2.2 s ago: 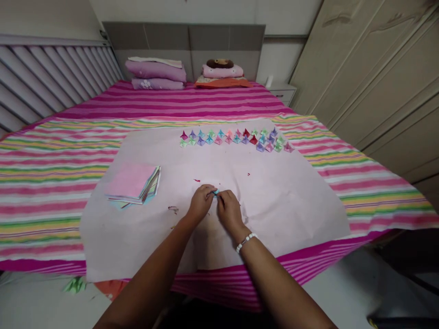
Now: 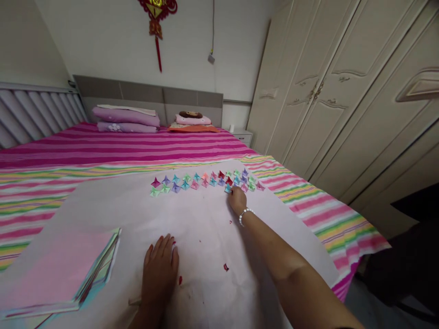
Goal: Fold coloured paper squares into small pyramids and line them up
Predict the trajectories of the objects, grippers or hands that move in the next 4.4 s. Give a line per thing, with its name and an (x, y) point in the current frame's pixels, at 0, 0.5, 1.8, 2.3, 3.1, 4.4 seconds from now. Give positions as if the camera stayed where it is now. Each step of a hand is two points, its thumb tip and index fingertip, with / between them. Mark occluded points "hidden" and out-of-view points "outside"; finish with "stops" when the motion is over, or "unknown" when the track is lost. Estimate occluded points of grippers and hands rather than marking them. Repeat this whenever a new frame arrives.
pink paper square: (56, 268) (56, 268) (56, 268) (56, 268) (70, 262) outside
left hand: (174, 251)/(175, 239) (173, 251)/(175, 240) (162, 252)/(167, 240) (80, 279)/(76, 262) (85, 275)/(73, 278) outside
right hand: (233, 194)/(228, 193) (233, 194)/(229, 191) (195, 285)/(191, 274) (194, 280)/(193, 274) stops

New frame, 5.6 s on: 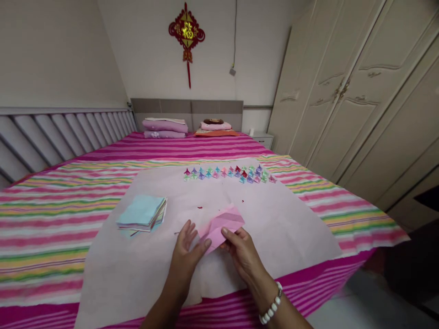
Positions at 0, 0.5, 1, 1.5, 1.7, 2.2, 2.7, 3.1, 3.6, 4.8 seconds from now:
pink paper square: (222, 227) (218, 237) (217, 225) (208, 225) (211, 225) (214, 224) (218, 232) (226, 249) (226, 249) (219, 250)
left hand: (210, 238)/(198, 222) (209, 228)/(210, 229) (213, 225)/(217, 222) (210, 226)/(214, 224) (213, 228)/(217, 226) (220, 233)/(221, 228) (220, 236)/(220, 239) (226, 247)/(222, 248) (223, 246)/(223, 234) (221, 242)/(223, 245)
right hand: (222, 228)/(222, 229) (226, 230)/(229, 232) (228, 225)/(227, 230) (229, 246)/(220, 235) (227, 244)/(219, 239) (226, 234)/(226, 238) (223, 237)/(226, 237) (228, 235)/(227, 233) (228, 237)/(227, 234) (226, 233)/(223, 233)

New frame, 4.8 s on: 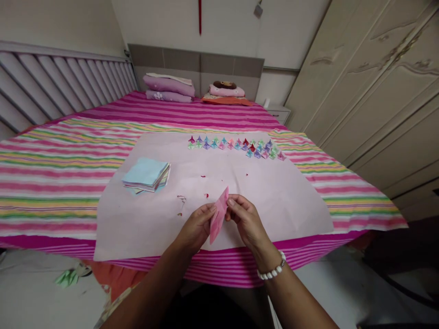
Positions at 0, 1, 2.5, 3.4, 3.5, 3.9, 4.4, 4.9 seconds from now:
pink paper square: (219, 214) (220, 211) (218, 200) (220, 205) stops
left hand: (221, 207)/(223, 210) (216, 204)/(216, 203) (211, 200)/(216, 200) (217, 209)/(213, 191) (216, 209)/(216, 195) (214, 208)/(216, 208) (215, 209)/(213, 197) (214, 210)/(217, 207)
right hand: (227, 200)/(224, 199) (219, 211)/(219, 203) (226, 208)/(224, 199) (221, 210)/(225, 213) stops

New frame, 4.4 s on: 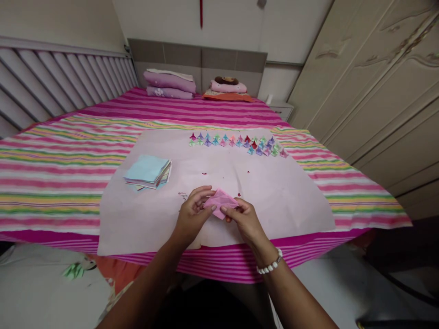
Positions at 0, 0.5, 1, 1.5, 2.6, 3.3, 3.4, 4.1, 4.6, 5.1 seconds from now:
left hand: (216, 206)/(214, 194) (216, 207)/(219, 203) (212, 210)/(215, 193) (216, 206)/(214, 196) (219, 210)/(223, 205) (220, 207)/(221, 203) (218, 205)/(220, 204) (219, 207)/(221, 211) (210, 198)/(213, 201) (218, 204)/(217, 199)
right hand: (221, 207)/(225, 210) (223, 206)/(223, 208) (224, 206)/(225, 209) (231, 202)/(226, 211) (223, 205)/(224, 208) (223, 207)/(224, 203) (223, 208)/(227, 196) (222, 206)/(224, 204) (225, 203)/(223, 204) (221, 207)/(223, 209)

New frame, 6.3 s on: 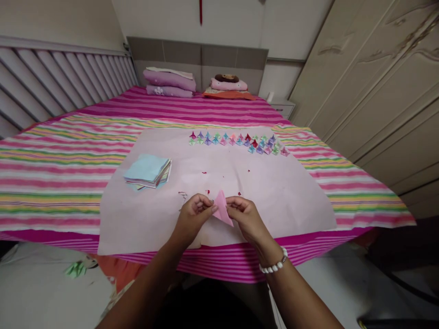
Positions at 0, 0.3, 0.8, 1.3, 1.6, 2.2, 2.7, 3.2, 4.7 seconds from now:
left hand: (218, 207)/(211, 206) (218, 205)/(219, 202) (217, 203)/(216, 196) (216, 203)/(214, 196) (219, 203)/(219, 204) (220, 209)/(225, 202) (223, 202)/(220, 191) (223, 198)/(224, 203) (224, 206)/(219, 203)
right hand: (222, 208)/(220, 204) (221, 204)/(220, 204) (226, 204)/(220, 202) (225, 206)/(215, 201) (229, 204)/(224, 200) (230, 197)/(227, 197) (225, 200)/(225, 198) (224, 201)/(227, 206) (226, 208)/(227, 197)

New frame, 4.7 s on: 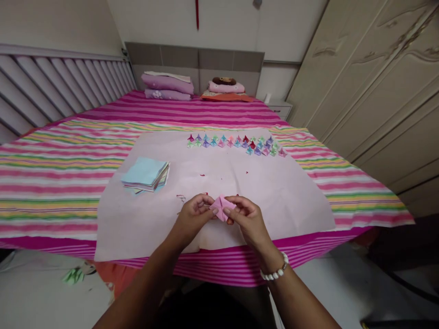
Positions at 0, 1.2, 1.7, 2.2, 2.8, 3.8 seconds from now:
left hand: (221, 209)/(216, 206) (224, 213)/(223, 212) (222, 211)/(212, 188) (219, 204)/(218, 212) (217, 210)/(218, 205) (223, 213)/(222, 205)
right hand: (224, 210)/(224, 200) (229, 210)/(228, 201) (223, 208)/(225, 206) (222, 208)/(224, 212) (224, 208)/(227, 207) (223, 210)/(228, 199)

